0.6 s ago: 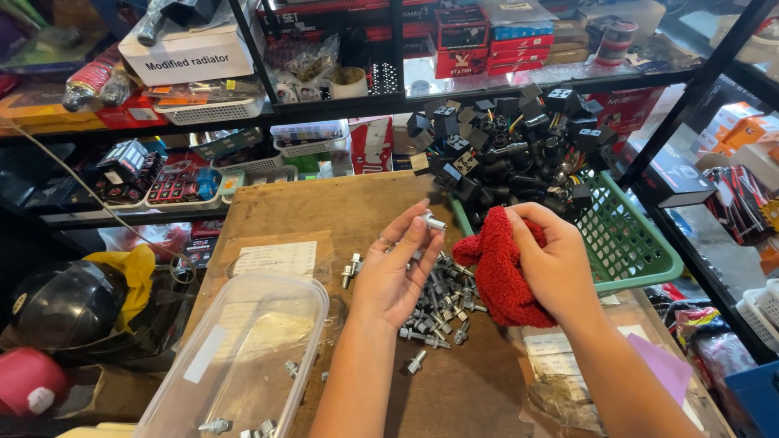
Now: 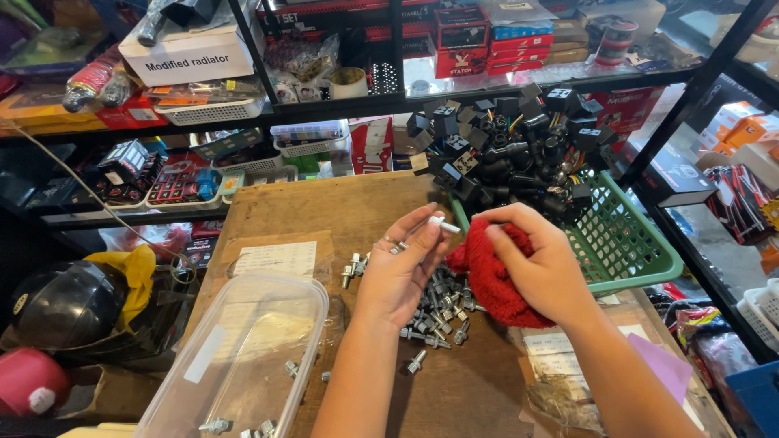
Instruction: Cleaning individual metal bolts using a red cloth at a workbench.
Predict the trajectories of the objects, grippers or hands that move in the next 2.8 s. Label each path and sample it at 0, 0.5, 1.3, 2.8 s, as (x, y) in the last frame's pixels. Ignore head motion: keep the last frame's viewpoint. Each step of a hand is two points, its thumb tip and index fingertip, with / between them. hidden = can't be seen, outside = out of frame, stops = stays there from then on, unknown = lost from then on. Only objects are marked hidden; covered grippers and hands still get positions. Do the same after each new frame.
silver metal bolt: (442, 224) (458, 225) (468, 218) (464, 223)
left hand: (435, 229)/(432, 211) (451, 233)/(446, 211) (439, 225)/(437, 214) (431, 249)/(435, 212)
right hand: (491, 231)/(475, 216) (482, 235)/(468, 232) stops

